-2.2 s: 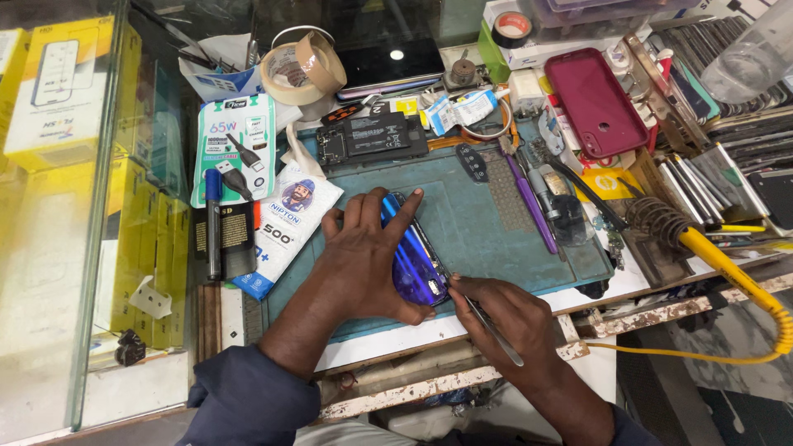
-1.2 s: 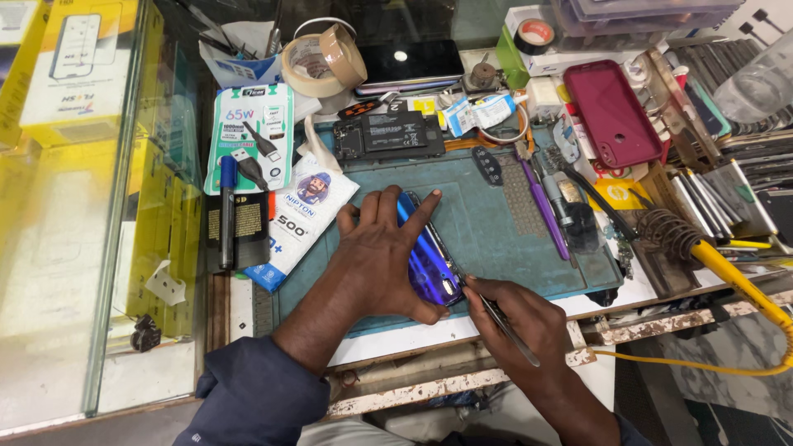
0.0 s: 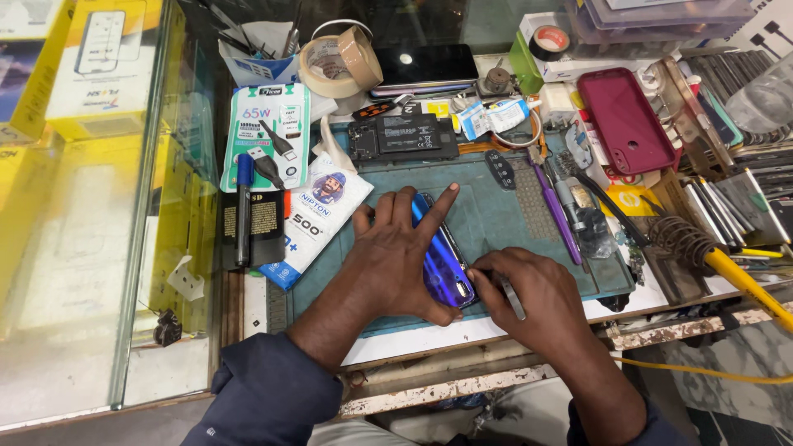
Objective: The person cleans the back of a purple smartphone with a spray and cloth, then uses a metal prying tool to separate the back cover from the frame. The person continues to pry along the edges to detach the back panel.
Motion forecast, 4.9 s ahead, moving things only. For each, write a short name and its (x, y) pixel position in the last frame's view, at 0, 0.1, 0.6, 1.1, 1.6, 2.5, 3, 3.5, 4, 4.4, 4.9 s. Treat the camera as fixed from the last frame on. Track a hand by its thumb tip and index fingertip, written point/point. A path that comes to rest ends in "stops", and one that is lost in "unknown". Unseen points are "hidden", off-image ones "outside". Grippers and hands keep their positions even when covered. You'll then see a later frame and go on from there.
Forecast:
metal tweezers: (509, 292) (504, 291) (501, 288) (547, 301) (534, 307) (529, 316) (526, 318) (526, 321) (530, 316) (530, 324) (527, 328)
right hand: (475, 279)/(478, 274) (473, 276)/(476, 273) (474, 278)/(483, 273) (508, 270)/(513, 272) (501, 294)/(501, 268) (497, 306)/(498, 288) (492, 306)/(494, 289) (494, 307)/(498, 295) (496, 307)/(500, 288) (494, 309)/(499, 296) (494, 308)/(500, 299)

